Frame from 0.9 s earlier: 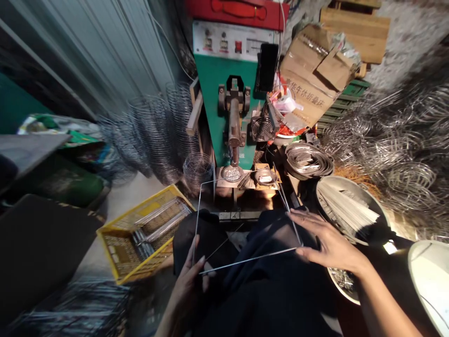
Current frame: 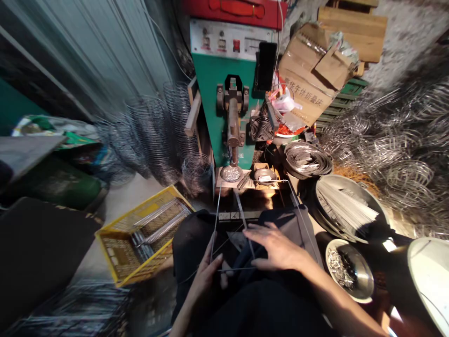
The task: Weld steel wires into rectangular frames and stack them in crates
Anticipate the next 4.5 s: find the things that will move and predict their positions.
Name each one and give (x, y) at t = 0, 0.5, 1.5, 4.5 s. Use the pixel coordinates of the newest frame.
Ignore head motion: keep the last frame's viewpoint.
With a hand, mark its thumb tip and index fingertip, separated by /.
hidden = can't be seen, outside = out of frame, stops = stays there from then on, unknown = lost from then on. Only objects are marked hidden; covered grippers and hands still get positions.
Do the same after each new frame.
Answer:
rectangular steel wire frame: (261, 225) (255, 215) (247, 207) hidden
straight steel wire rod: (244, 223) (251, 218) (246, 212) hidden
left hand: (224, 254)/(214, 236) (216, 255)/(204, 237) (210, 252)/(197, 235) unknown
right hand: (256, 269)/(243, 233) (260, 264)/(250, 232) (258, 256)/(244, 227) (354, 265)/(353, 265)

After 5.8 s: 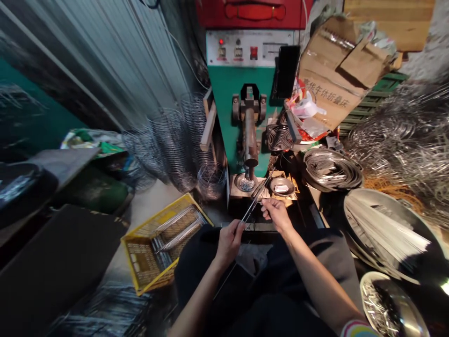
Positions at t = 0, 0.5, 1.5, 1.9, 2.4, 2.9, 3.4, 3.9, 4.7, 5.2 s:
rectangular steel wire frame: (254, 201) (248, 192) (245, 187) (249, 183) (250, 184) (149, 241) (165, 237) hidden hidden hidden
rectangular steel wire frame: hidden hidden hidden hidden hidden (221, 300) (221, 300) (227, 290) (261, 209) (282, 242)
small metal pin: (260, 201) (253, 191) (246, 186) hidden hidden hidden hidden hidden hidden hidden
left hand: (243, 223)/(244, 231) (238, 217)/(240, 226) (236, 209)/(239, 216) (237, 202)/(237, 211) (234, 193)/(236, 202) (144, 244)/(149, 245) (154, 251)/(152, 251) (202, 312)/(201, 325) (267, 219)/(270, 221) (212, 252)/(219, 249)
right hand: (262, 200)/(264, 208) (252, 191)/(253, 197) (250, 184)/(252, 192) (254, 180)/(257, 190) (256, 182)/(256, 190) (247, 256)/(252, 261) (258, 252)/(262, 254) (300, 223)/(304, 223) (372, 238)/(381, 246) (379, 242)/(390, 250)

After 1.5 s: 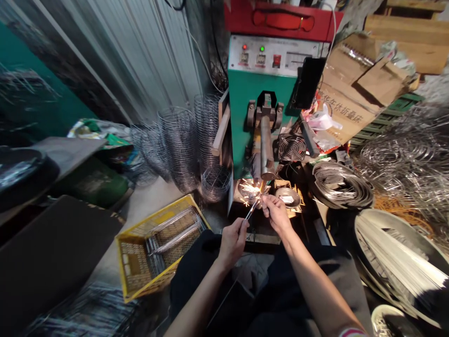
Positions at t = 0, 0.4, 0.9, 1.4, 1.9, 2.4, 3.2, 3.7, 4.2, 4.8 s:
rectangular steel wire frame: (257, 198) (261, 194) (262, 195) (150, 248) (164, 240) hidden hidden hidden hidden hidden
rectangular steel wire frame: hidden hidden hidden (219, 322) (219, 322) (227, 312) (269, 222) (293, 264) (300, 295) (278, 275)
left hand: (247, 222)/(249, 230) (248, 214)/(247, 224) (246, 204)/(246, 213) (144, 252)/(149, 253) (151, 256)/(149, 255) outside (278, 235)/(280, 237) (220, 272)/(226, 266) outside/(242, 299) outside/(221, 297)
right hand: (263, 196)/(264, 204) (268, 192)/(270, 203) (269, 194)/(268, 203) (252, 274)/(257, 280) (264, 270)/(268, 273) (313, 243)/(315, 243) (387, 267)/(399, 277) (397, 273)/(410, 284) unknown

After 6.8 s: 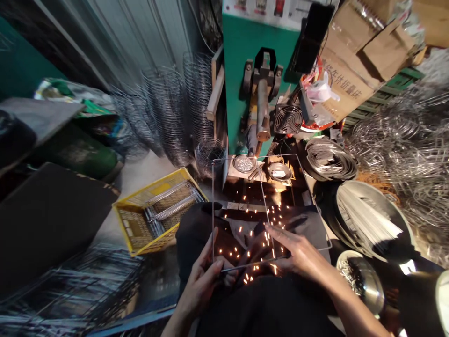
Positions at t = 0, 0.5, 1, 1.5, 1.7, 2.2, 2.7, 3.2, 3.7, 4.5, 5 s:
rectangular steel wire frame: (267, 211) (252, 148) (250, 138) (251, 138) (254, 151) (263, 215) (266, 204) (268, 193) (271, 189) (257, 171) (253, 168)
straight steel wire rod: (267, 213) (251, 147) (248, 135) (248, 134) (252, 147) (266, 221) hidden hidden hidden hidden hidden
small metal pin: hidden hidden hidden hidden hidden hidden hidden hidden (298, 198) (262, 172) (256, 167)
left hand: (224, 259)/(214, 233) (223, 179)/(215, 163) (221, 160)/(213, 148) (222, 159)/(215, 148) (223, 178)/(213, 163) unknown
right hand: (276, 263)/(266, 227) (262, 179)/(265, 168) (261, 157)/(263, 152) (286, 141)/(287, 142) (295, 165)/(291, 169) (339, 239)/(329, 236) (348, 260)/(351, 262) (365, 243)/(361, 243) (304, 200)/(303, 203) (261, 172)/(262, 179) (257, 166)/(258, 172)

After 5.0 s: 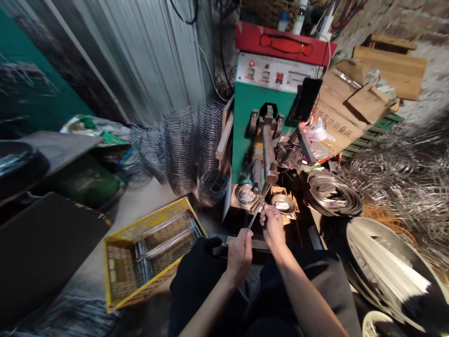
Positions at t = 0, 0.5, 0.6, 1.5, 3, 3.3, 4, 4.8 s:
rectangular steel wire frame: (260, 206) (259, 202) (259, 202) (264, 197) (138, 237) (155, 246) hidden hidden
left hand: (248, 233)/(254, 240) (248, 228)/(253, 235) (249, 227)/(253, 233) (250, 211)/(251, 219) (101, 272)/(113, 267) (141, 272)/(139, 271) outside outside
right hand: (265, 206)/(265, 211) (264, 201)/(266, 208) (264, 201)/(266, 207) (271, 194)/(271, 203) (249, 287)/(255, 292) (251, 285)/(256, 287) (256, 286)/(260, 280) (263, 286)/(268, 279)

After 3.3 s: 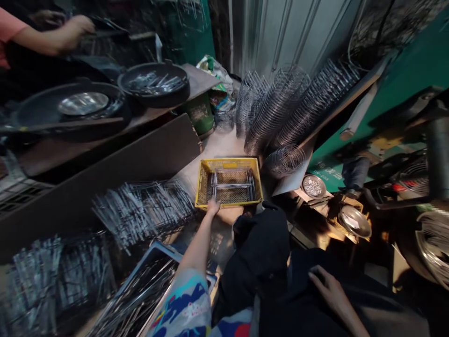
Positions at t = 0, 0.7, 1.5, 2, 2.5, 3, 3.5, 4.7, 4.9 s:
bundle of steel wire frames: hidden (139, 336) (131, 335) outside outside (247, 213) (317, 203) (274, 163) (292, 162)
left hand: (220, 197)/(218, 195) (119, 300)/(107, 300) outside/(154, 335) outside outside/(83, 335) (247, 206)/(237, 189) (305, 197)/(306, 178) (275, 125)/(279, 133) (302, 152)/(308, 155)
right hand: (308, 272)/(307, 276) (299, 272)/(301, 268) (305, 277)/(309, 274) (300, 274)/(301, 269) unknown

